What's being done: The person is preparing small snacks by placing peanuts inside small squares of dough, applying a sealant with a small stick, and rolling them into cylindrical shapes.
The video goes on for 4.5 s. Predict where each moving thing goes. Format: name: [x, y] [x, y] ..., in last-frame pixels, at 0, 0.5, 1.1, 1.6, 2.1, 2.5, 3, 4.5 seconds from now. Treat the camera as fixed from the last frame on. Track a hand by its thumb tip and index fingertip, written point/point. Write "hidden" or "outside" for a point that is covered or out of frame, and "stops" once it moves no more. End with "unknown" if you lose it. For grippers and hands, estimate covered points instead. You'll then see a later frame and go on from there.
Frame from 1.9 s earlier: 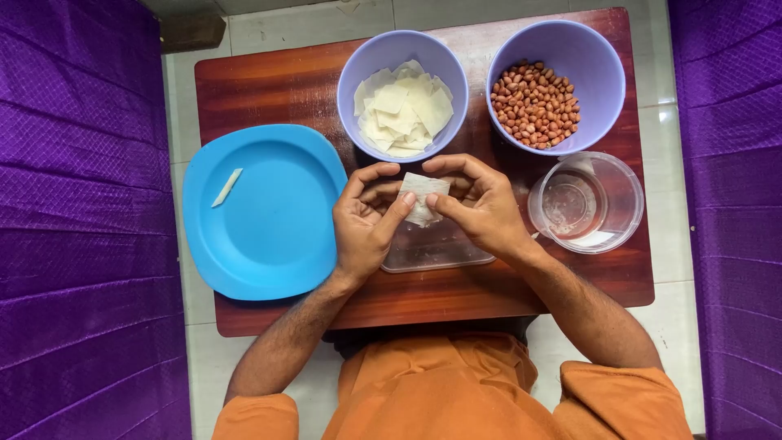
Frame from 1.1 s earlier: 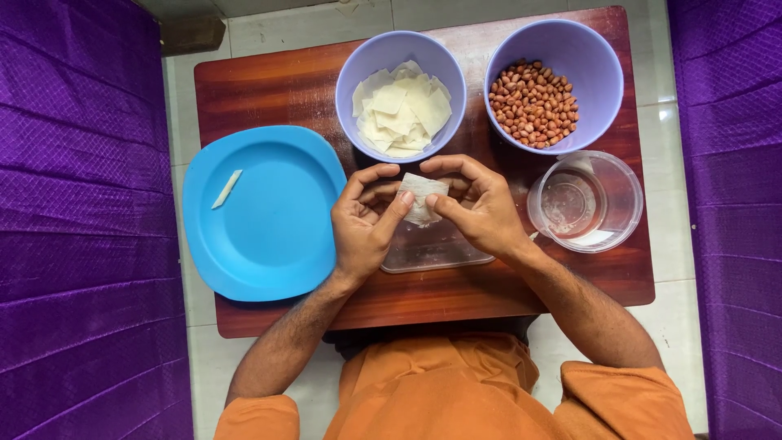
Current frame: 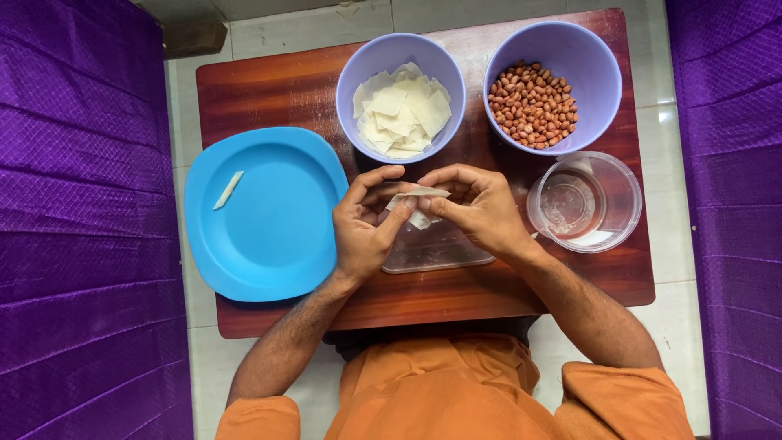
left hand: [415, 201]/[400, 169] [408, 193]/[403, 183] [396, 190]/[395, 182] [412, 199]/[407, 189] [423, 203]/[416, 189] [413, 196]/[407, 187] [411, 196]/[399, 181] [413, 202]/[396, 181]
right hand: [421, 202]/[422, 179] [417, 208]/[417, 198] [428, 194]/[428, 180] [427, 195]/[425, 184] [426, 196]/[424, 171] [438, 182]/[427, 169] [427, 202]/[427, 170] [427, 194]/[426, 184]

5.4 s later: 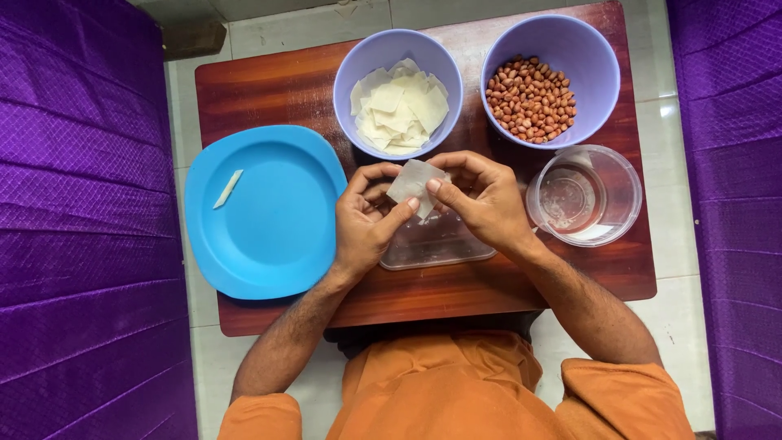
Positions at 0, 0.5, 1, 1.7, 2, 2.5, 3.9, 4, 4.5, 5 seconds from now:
small white dough square: [417, 186] [421, 200] [422, 224] [438, 230] [443, 226] [432, 220] [435, 214] stops
left hand: [421, 202]/[401, 171] [413, 203]/[401, 173] [418, 229]/[408, 175] [431, 240]/[437, 211] [437, 250]/[439, 230] [430, 240]/[427, 223] [431, 244]/[434, 222] [439, 244]/[442, 225] [515, 99]/[539, 64] [499, 99]/[507, 83]
right hand: [431, 184]/[429, 165] [427, 208]/[419, 183] [433, 221]/[427, 210] [453, 234]/[447, 204] [457, 229]/[450, 205] [458, 227]/[453, 217] [561, 116]/[557, 94] [565, 101]/[555, 69] [541, 112]/[528, 79] [577, 67]/[563, 50]

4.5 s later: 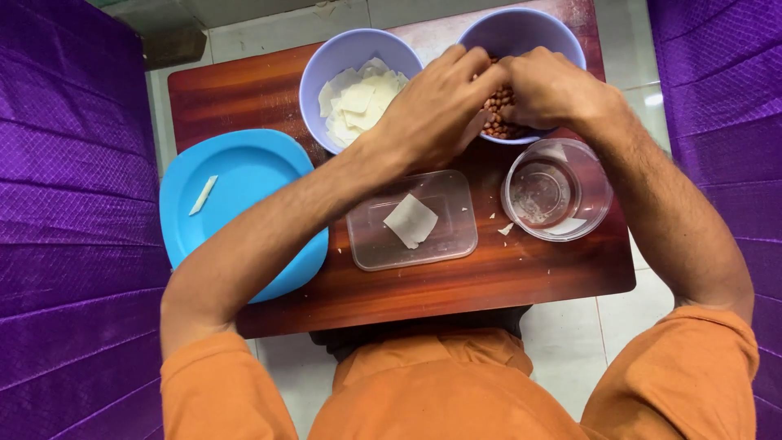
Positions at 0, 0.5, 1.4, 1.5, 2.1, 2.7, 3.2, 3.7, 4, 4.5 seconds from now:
left hand: [481, 108]/[500, 74] [474, 105]/[482, 89] [493, 75]/[502, 56] [498, 68]/[505, 50] [485, 65]/[506, 42] [485, 68]/[489, 54] [480, 92]/[465, 86] [472, 90]/[466, 86] [458, 142]/[446, 126] [407, 255]/[406, 243]
right hand: [513, 117]/[500, 85] [543, 72]/[529, 56] [533, 62]/[526, 60] [541, 66]/[523, 49] [535, 63]/[516, 38] [519, 77]/[520, 68] [508, 58]/[523, 63] [519, 63]/[520, 64] [500, 76]/[496, 74] [433, 240]/[417, 239]

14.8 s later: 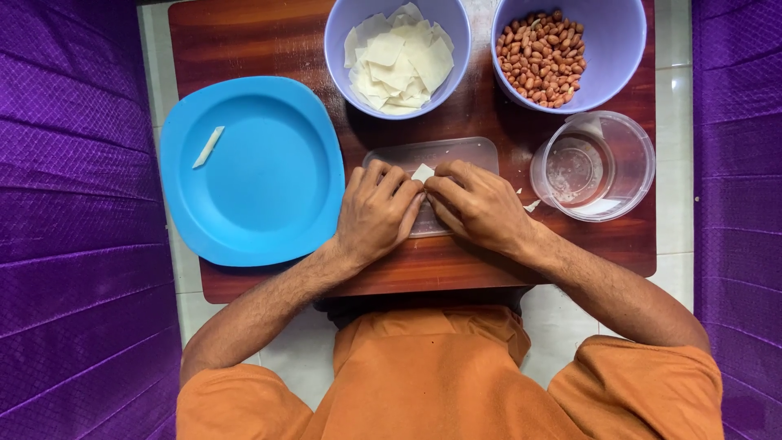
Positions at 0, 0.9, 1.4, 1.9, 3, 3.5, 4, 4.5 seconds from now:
small white dough square: [423, 174] [425, 173] [425, 172] [426, 175] [438, 192] [412, 189] [409, 195] [419, 186]
left hand: [420, 189]/[418, 187] [420, 187]/[419, 181] [417, 180]/[415, 179] [418, 182]/[415, 181] [432, 200]/[441, 192] [406, 189]/[391, 155] [409, 188]/[394, 152] [426, 198]/[406, 148]
right hand: [435, 192]/[429, 184] [439, 187]/[430, 181] [438, 188]/[429, 180] [436, 184]/[428, 177] [442, 195]/[438, 196] [426, 205]/[422, 173] [421, 193]/[417, 187] [430, 187]/[430, 183]

